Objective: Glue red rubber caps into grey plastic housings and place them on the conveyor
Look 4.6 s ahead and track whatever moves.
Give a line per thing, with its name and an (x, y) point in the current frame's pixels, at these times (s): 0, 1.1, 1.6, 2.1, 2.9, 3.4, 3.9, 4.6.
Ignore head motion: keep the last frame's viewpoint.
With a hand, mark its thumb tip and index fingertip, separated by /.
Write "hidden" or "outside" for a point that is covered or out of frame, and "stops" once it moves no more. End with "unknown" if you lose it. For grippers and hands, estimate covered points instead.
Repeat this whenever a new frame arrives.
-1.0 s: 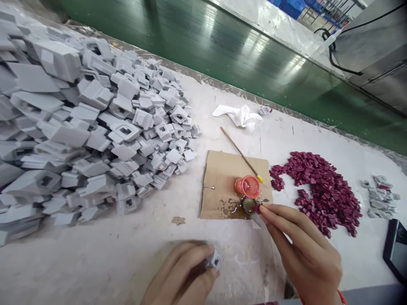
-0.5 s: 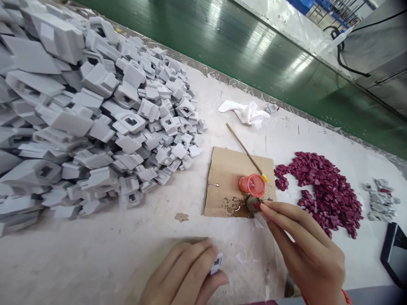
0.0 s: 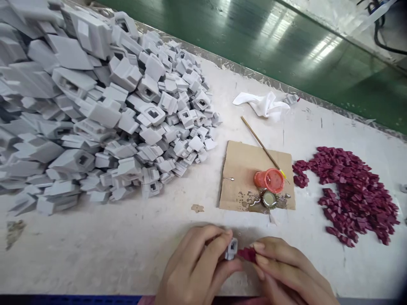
grey plastic housing: (231, 248) (282, 236) (295, 138) (299, 111) stops
red rubber cap: (247, 253) (284, 228) (300, 139) (305, 113) stops
grey plastic housing: hidden hidden hidden hidden (188, 244) (209, 255) (239, 266) (237, 259)
red rubber cap: hidden hidden hidden (333, 230) (314, 243) (306, 225) (280, 203) (251, 265)
right hand: (261, 268)/(254, 260) (344, 247)/(352, 227) unknown

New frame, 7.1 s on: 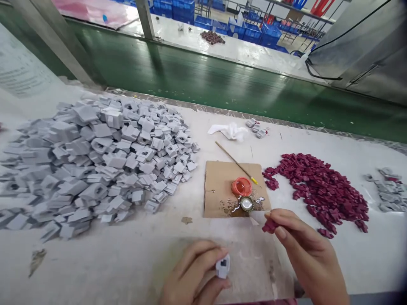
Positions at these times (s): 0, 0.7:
grey plastic housing: (223, 266) (227, 256)
red rubber cap: (270, 225) (248, 209)
left hand: (225, 275)/(228, 255) (226, 260)/(227, 246)
right hand: (274, 227)/(269, 218) (260, 219)/(248, 212)

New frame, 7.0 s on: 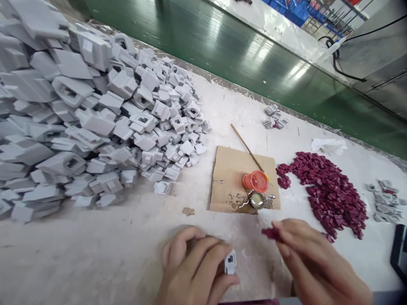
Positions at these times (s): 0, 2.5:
left hand: (240, 276)/(229, 251) (200, 264)/(198, 244)
right hand: (277, 244)/(276, 235) (309, 246)/(305, 231)

